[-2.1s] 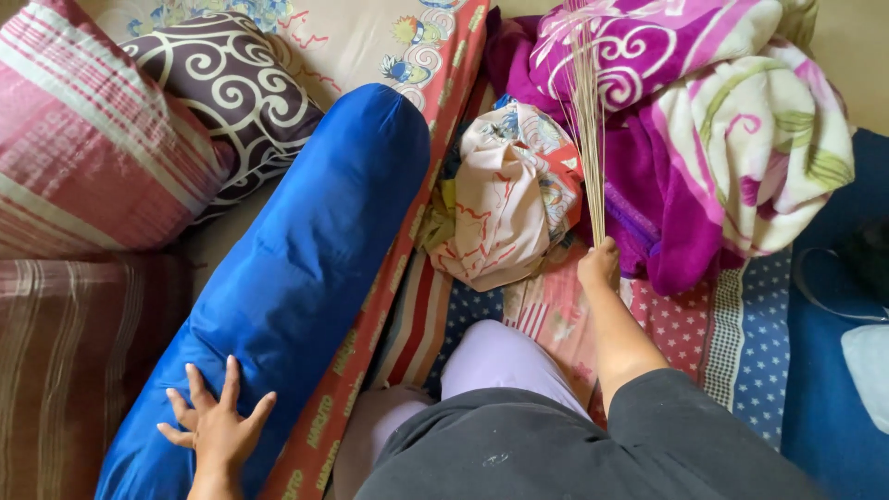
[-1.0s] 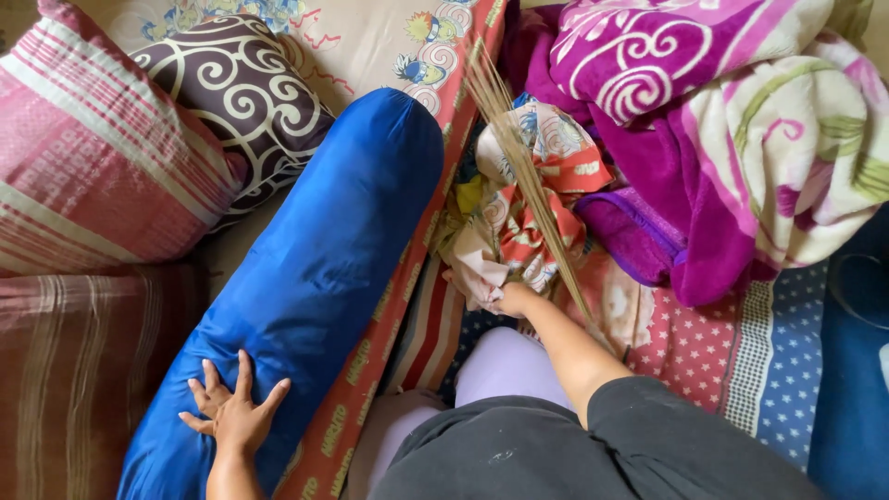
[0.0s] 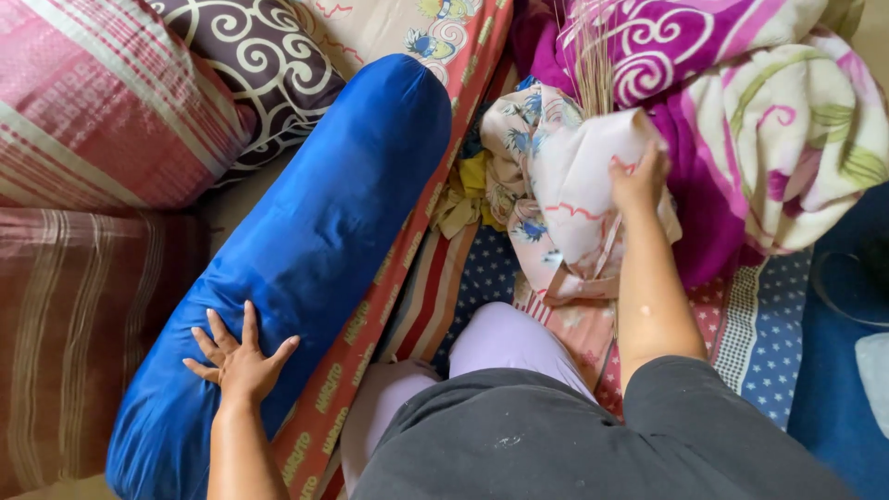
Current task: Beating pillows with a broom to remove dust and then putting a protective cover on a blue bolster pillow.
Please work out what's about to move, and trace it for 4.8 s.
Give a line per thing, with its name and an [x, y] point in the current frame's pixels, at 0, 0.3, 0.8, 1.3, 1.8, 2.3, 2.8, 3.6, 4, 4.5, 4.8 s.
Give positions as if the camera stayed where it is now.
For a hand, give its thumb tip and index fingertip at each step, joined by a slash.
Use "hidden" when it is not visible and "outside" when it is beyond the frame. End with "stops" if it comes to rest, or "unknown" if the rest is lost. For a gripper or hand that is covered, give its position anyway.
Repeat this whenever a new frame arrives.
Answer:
yellow patterned bolster cover: [468, 192] [468, 192] [464, 178] [468, 181] [469, 117] [239, 284] [250, 298] [241, 257] [232, 254] [62, 125] [112, 165]
pale pink cartoon-print sheet: [576, 187] [576, 179] [473, 96] stops
left hand: [297, 337]/[248, 306] [298, 332]/[246, 298] [302, 323]/[249, 296] [303, 322]/[249, 297] [300, 322]/[247, 294] [263, 369]/[206, 347] [193, 361]/[183, 336] [227, 308]/[226, 291] [205, 312]/[208, 297] [36, 264]/[31, 245] [99, 272]/[84, 248]
right hand: [614, 160]/[655, 138] [519, 213]/[525, 191] [479, 210]/[478, 176] [494, 210]/[476, 193] [526, 85]/[509, 69] [350, 281]/[355, 281] [295, 313]/[303, 268] [273, 262]/[262, 220] [257, 271]/[257, 248] [178, 89]/[173, 101] [214, 165]/[196, 142]

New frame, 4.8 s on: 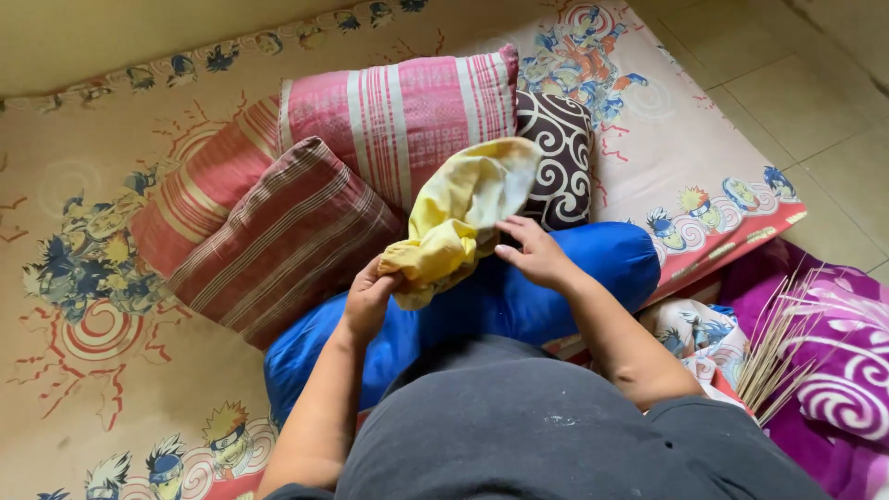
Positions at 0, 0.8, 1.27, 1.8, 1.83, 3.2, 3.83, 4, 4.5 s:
yellow patterned bolster cover: [456, 222] [470, 243] [468, 272] [470, 275] [471, 271] [415, 258] [398, 253] [397, 270] [395, 260]
left hand: [402, 274]/[406, 257] [398, 266]/[415, 249] [410, 241]/[439, 228] [459, 281]/[460, 277] [457, 273]/[459, 269] [393, 272]/[408, 265] [348, 240]/[384, 216] [342, 244]/[394, 219] [374, 285]/[380, 270]
right hand: [496, 248]/[493, 223] [512, 247]/[506, 229] [481, 255]/[470, 222] [480, 217]/[474, 231] [479, 213]/[472, 224] [432, 247]/[411, 216] [415, 263]/[403, 241] [418, 262]/[411, 252] [438, 215]/[436, 222]

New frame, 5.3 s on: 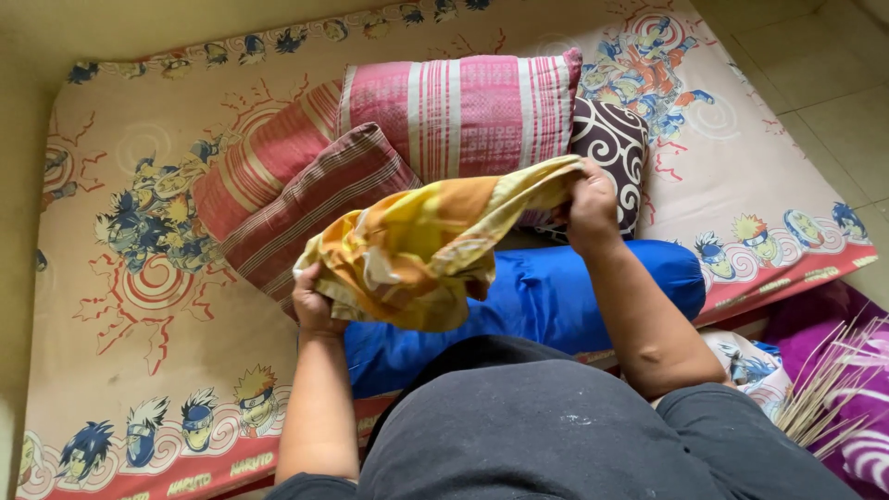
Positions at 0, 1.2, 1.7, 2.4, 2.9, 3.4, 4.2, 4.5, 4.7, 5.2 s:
yellow patterned bolster cover: [424, 250] [476, 246] [479, 248] [476, 248] [471, 251] [468, 252] [450, 264] [454, 269] [464, 228] [455, 197]
left hand: [320, 259]/[329, 240] [458, 276]/[461, 256] [409, 269]/[384, 275] [393, 265]/[395, 261] [380, 263]/[358, 272] [369, 268]/[354, 274] [330, 301]/[317, 295] [341, 338]/[332, 348] [328, 313]/[330, 312] [333, 309]/[335, 312]
right hand: [573, 171]/[560, 172] [472, 235]/[469, 233] [557, 209]/[558, 186] [527, 212]/[529, 188] [551, 218]/[548, 216] [549, 207]/[553, 196] [543, 235]/[577, 206] [551, 251]/[549, 250] [567, 166]/[580, 139] [604, 261]/[631, 244]

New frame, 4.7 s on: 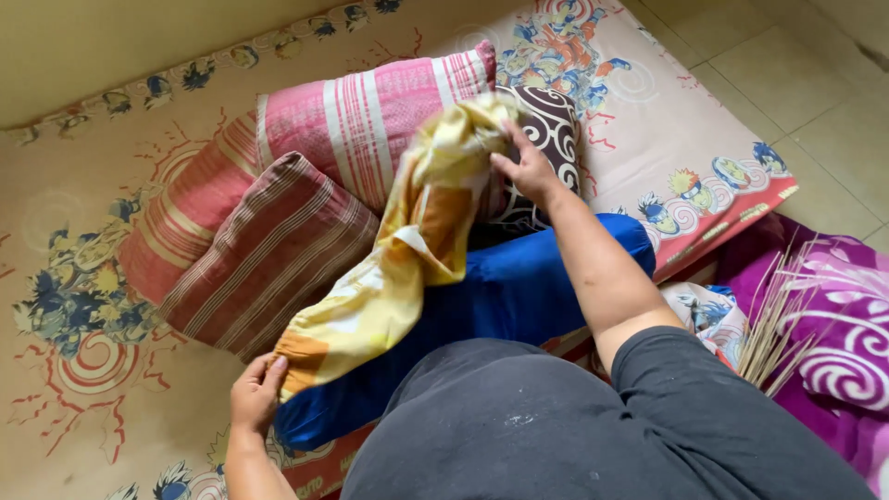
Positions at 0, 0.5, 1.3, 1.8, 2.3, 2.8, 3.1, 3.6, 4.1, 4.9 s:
blue bolster pillow: [472, 314] [472, 310] [467, 316] [491, 316] [560, 319] [528, 318] [497, 319] [477, 325] stops
yellow patterned bolster cover: [410, 243] [397, 210] [347, 257] [349, 283] [395, 283] [390, 288] [367, 300] [359, 321] [376, 318] [281, 294]
left hand: [287, 361]/[289, 358] [293, 353]/[297, 355] [248, 415]/[234, 425] [312, 372]/[299, 380] [467, 302]/[469, 292] [420, 310]/[414, 299] [364, 289]/[371, 289] [349, 302]/[345, 278] [369, 309]/[363, 281] [199, 310]/[194, 316]
right hand: [498, 161]/[506, 132] [555, 244]/[578, 222] [480, 287]/[498, 264] [521, 303]/[540, 302] [583, 305]/[595, 273] [494, 273]/[485, 252] [447, 267]/[443, 228] [392, 263]/[389, 270] [397, 298]/[392, 296] [383, 256]/[381, 258]

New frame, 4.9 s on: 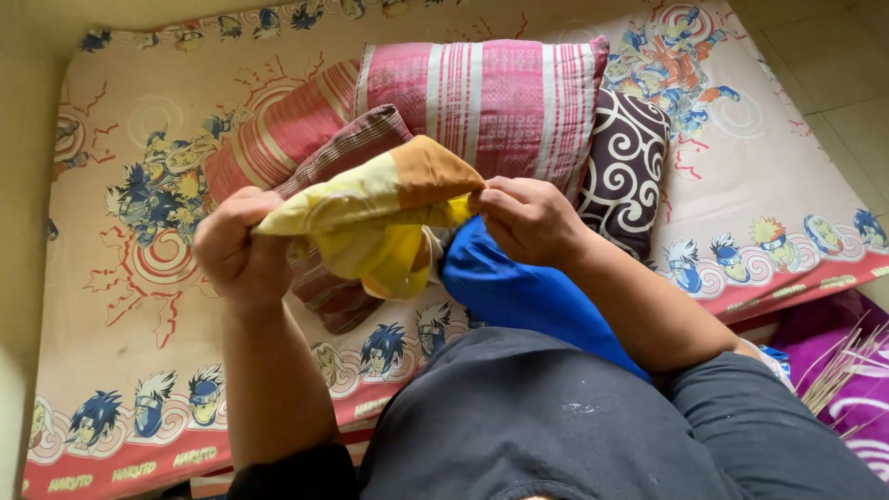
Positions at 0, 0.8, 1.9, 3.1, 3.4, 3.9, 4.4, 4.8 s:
blue bolster pillow: [545, 299] [545, 299] [537, 309] [579, 367] [576, 396] [565, 460] [508, 472] [517, 456]
yellow patterned bolster cover: [382, 215] [387, 246] [369, 306] [376, 315] [375, 319] [371, 340] [369, 354] [365, 341]
left hand: [311, 208]/[306, 213] [337, 266]/[322, 220] [327, 300]/[316, 273] [323, 344]/[329, 334] [337, 362]/[336, 342] [325, 406]/[321, 361] [350, 408]/[367, 395] [332, 427]/[340, 385]
right hand: [481, 206]/[476, 209] [485, 194]/[469, 184] [501, 271]/[526, 251] [445, 331]/[442, 271] [430, 374]/[421, 312] [428, 399]/[425, 364] [381, 432]/[367, 419] [397, 348]/[403, 345]

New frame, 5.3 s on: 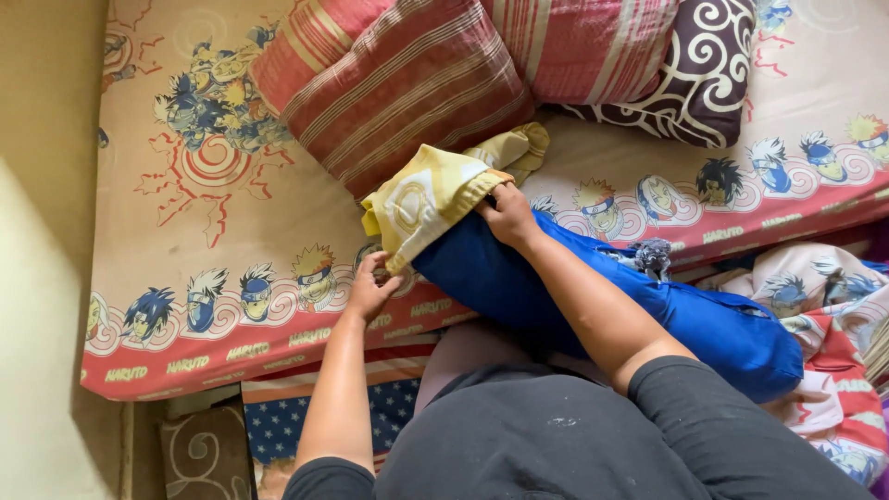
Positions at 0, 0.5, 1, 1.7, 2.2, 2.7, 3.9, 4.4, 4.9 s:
blue bolster pillow: [611, 299] [605, 302] [600, 296] [584, 309] [613, 316] [609, 301] [597, 301] [589, 303] [582, 258]
yellow patterned bolster cover: [431, 197] [435, 205] [432, 205] [432, 211] [431, 221] [449, 195] [450, 207] [445, 207] [463, 88]
left hand: [400, 277]/[387, 253] [403, 249]/[410, 240] [432, 243]/[431, 235] [393, 283]/[385, 252] [494, 252]/[487, 243] [409, 263]/[411, 259] [476, 267]/[476, 236] [494, 226]/[485, 216] [546, 161]/[540, 142]
right hand: [470, 197]/[477, 189] [467, 275]/[475, 250] [492, 227]/[488, 182] [453, 288]/[451, 229] [475, 246]/[486, 242] [498, 214]/[513, 218] [619, 287]/[640, 256] [615, 289]/[622, 261] [595, 267]/[591, 216]

